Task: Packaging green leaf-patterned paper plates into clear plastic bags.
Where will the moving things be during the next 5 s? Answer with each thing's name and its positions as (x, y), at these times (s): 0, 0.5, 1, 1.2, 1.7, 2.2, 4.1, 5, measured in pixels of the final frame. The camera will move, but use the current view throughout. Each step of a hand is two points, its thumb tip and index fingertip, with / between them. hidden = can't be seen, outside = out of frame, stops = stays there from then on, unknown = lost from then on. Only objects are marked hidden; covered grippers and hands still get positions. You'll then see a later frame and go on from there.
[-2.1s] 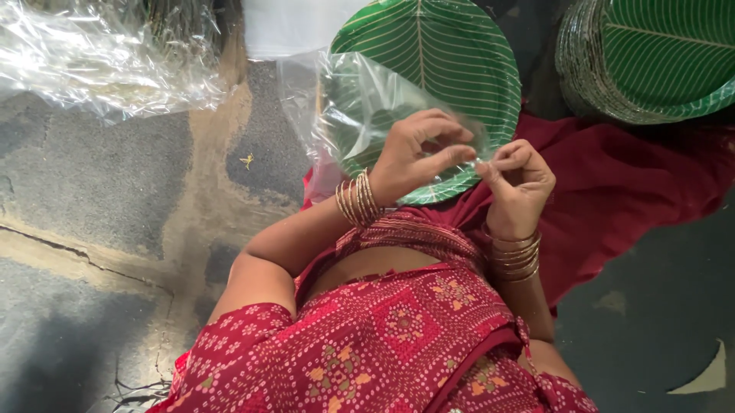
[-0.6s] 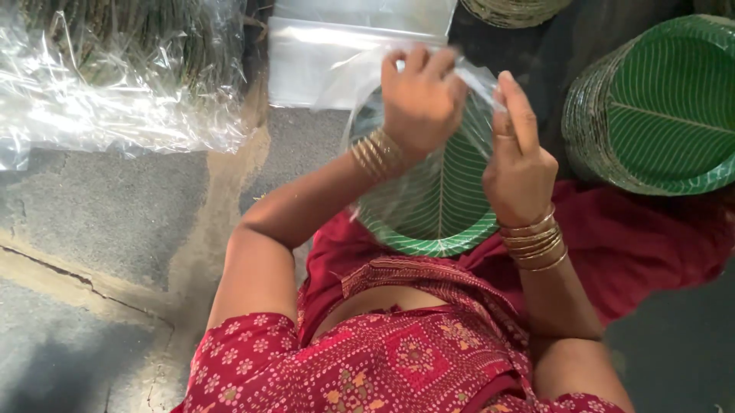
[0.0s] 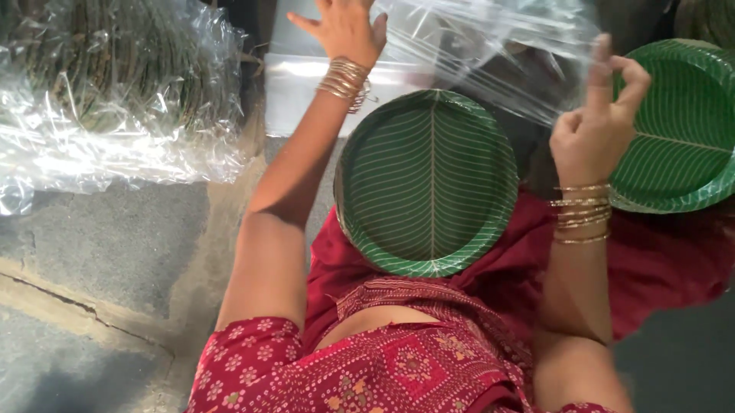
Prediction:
stack of green leaf-patterned paper plates: (427, 182) (427, 182) (393, 193) (379, 197) (440, 186) (355, 191) hidden hidden
clear plastic bag: (488, 52) (453, 67) (407, 159) (386, 169) (449, 148) (377, 195) hidden hidden
stack of green leaf-patterned paper plates: hidden hidden hidden hidden hidden hidden (668, 123) (506, 172)
left hand: (379, 18)/(375, 2) (370, 90)/(389, 61) (309, 168)/(310, 145) (292, 205)/(292, 180) (344, 208)/(346, 181) (340, 261)/(331, 227) unknown
right hand: (580, 109)/(597, 43) (519, 147)/(544, 100) (476, 217)/(458, 209) (460, 243)/(445, 233) (516, 238)/(502, 208) (509, 282)/(490, 256) (595, 177)/(618, 158) (486, 238)/(491, 202)

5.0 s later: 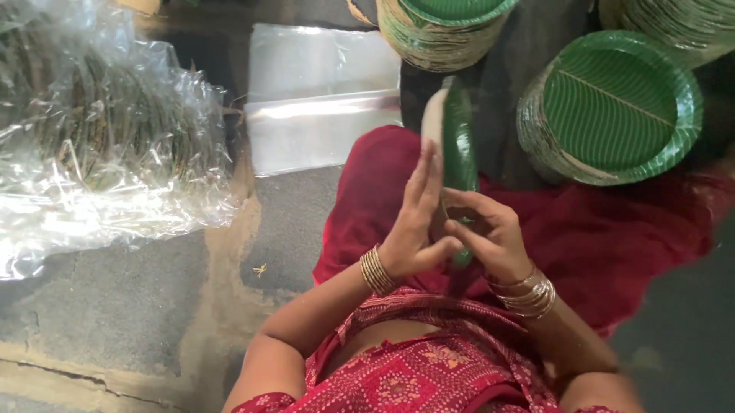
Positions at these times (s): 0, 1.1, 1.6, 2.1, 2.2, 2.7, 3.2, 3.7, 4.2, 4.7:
stack of green leaf-patterned paper plates: (450, 161) (524, 169) (520, 178) (524, 145) (444, 130) (412, 196) (403, 191) (384, 123) (484, 136) (504, 143)
small bunch of green paper plates: hidden hidden hidden hidden hidden outside outside (415, 77) (510, 144) hidden
left hand: (461, 240)/(437, 155) (497, 276)/(515, 197) (493, 269)/(498, 189) (345, 165)/(326, 127) (259, 155)/(216, 120) (336, 218)/(298, 184) (340, 224)/(346, 195) (409, 187)/(367, 135) (465, 228)/(455, 178) (464, 215)/(456, 187)
right hand: (449, 226)/(447, 191) (513, 222)/(499, 216) (508, 222)/(493, 216) (471, 221)/(482, 208) (441, 235)/(443, 232) (436, 79)/(438, 80) (428, 2)/(432, 0) (433, 169)/(432, 151) (489, 199)/(486, 176) (491, 193)/(488, 177)

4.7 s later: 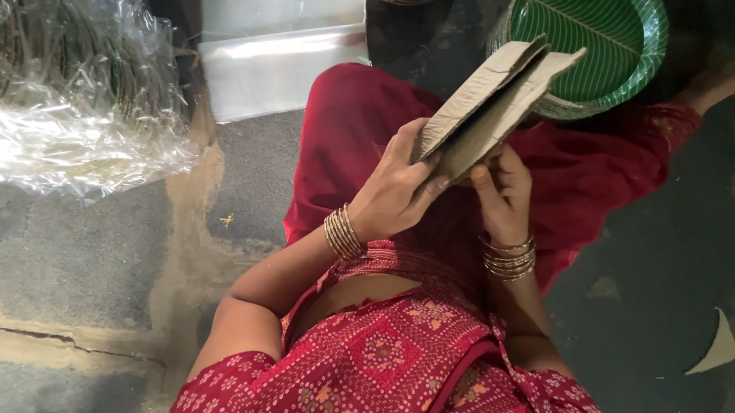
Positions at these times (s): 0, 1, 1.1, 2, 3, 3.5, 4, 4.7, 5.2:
stack of green leaf-patterned paper plates: (491, 112) (393, 92) (392, 89) (387, 84) (387, 85) (386, 84) (384, 100) (345, 148) (346, 152)
small bunch of green paper plates: (588, 34) (588, 34) (588, 34) (589, 47) (589, 47) (588, 42) (593, 27) (328, 90) hidden
left hand: (448, 191)/(440, 161) (335, 153)/(324, 129) (338, 155)/(324, 129) (338, 151)/(319, 122) (338, 152)/(322, 122) (335, 153)/(319, 121) (322, 159)/(297, 116) (286, 164)/(277, 141) (275, 130)/(286, 126)

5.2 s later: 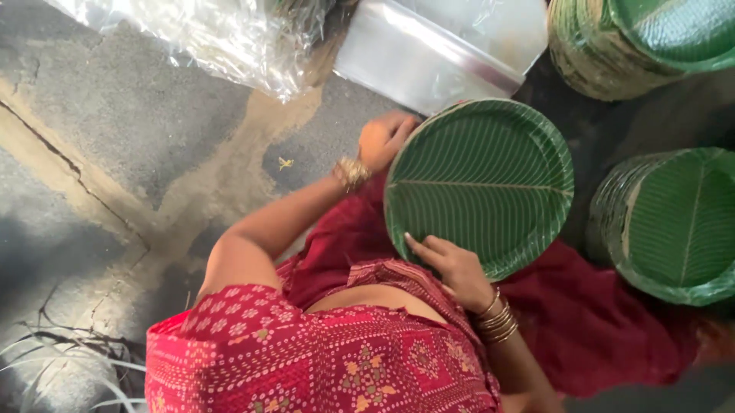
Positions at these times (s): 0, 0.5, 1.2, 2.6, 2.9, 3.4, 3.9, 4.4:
stack of green leaf-patterned paper plates: (479, 189) (468, 193) (462, 195) (468, 191) (468, 193) (472, 196) (442, 183) (449, 186)
clear plastic bag: hidden (429, 36) (429, 36) (429, 39) (431, 36) (429, 34) (431, 33) (433, 19)
left hand: (410, 123)/(416, 124) (419, 88)/(419, 81) (422, 80)/(420, 78) (412, 82)/(410, 77) (419, 80)/(419, 78) (450, 33)/(443, 33) (416, 100)/(417, 95) (451, 48)/(444, 40)
right hand: (415, 277)/(409, 232) (403, 269)/(395, 233) (403, 264)/(393, 236) (405, 261)/(397, 233) (408, 262)/(398, 234) (414, 239)/(405, 214) (400, 272)/(390, 240) (417, 272)/(408, 252)

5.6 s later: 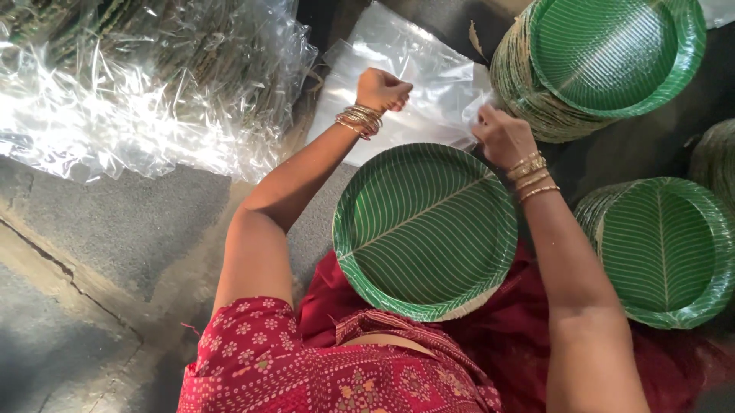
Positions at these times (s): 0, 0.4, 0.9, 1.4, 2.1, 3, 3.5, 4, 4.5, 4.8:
clear plastic bag: (416, 86) (440, 95) (468, 99) (447, 123) (463, 137) (453, 144) (455, 158) (458, 158) (462, 162) (464, 162)
left hand: (411, 86)/(406, 93) (436, 96)/(427, 95) (433, 105)/(442, 90) (368, 145)/(377, 142) (409, 176)/(421, 138) (493, 183)/(495, 164) (492, 188)/(499, 169) (493, 199)/(499, 185) (496, 235)/(505, 201) (491, 230)/(504, 196)
right hand: (483, 130)/(477, 132) (506, 146)/(511, 141) (530, 111)/(520, 118) (530, 157)/(529, 161) (551, 165)/(554, 172) (514, 189)/(537, 183) (524, 219)/(496, 203) (519, 211)/(518, 223) (517, 216)/(517, 224) (519, 212)/(503, 209)

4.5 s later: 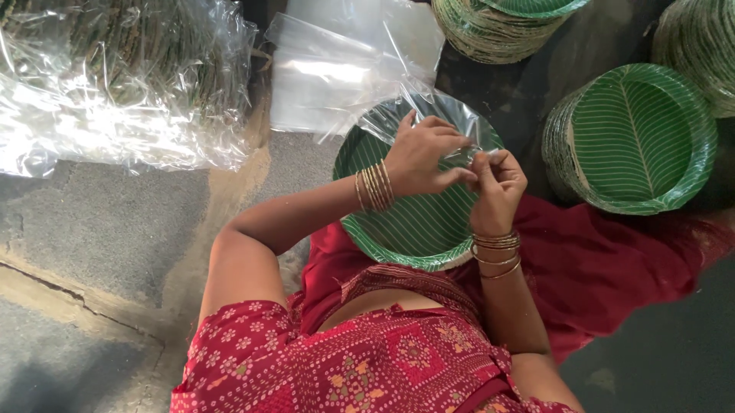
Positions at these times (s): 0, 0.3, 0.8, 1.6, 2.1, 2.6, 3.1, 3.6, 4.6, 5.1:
clear plastic bag: (413, 115) (416, 114) (412, 116) (435, 114) (429, 76) (412, 54) (416, 74) (420, 167) hidden hidden
left hand: (466, 181)/(467, 143) (460, 176)/(465, 139) (458, 169)/(462, 153) (437, 121)/(438, 113) (387, 75)/(426, 94) (329, 42)/(336, 36) (321, 79)/(367, 70) (330, 260)/(350, 247) unknown
right hand: (482, 155)/(483, 164) (482, 151)/(466, 152) (475, 155)/(472, 162) (472, 151)/(472, 156) (499, 104)/(471, 75) (508, 107)/(497, 55) (509, 124)/(493, 92) (481, 266)/(469, 257) (534, 199)/(568, 184) (535, 196)/(559, 175)

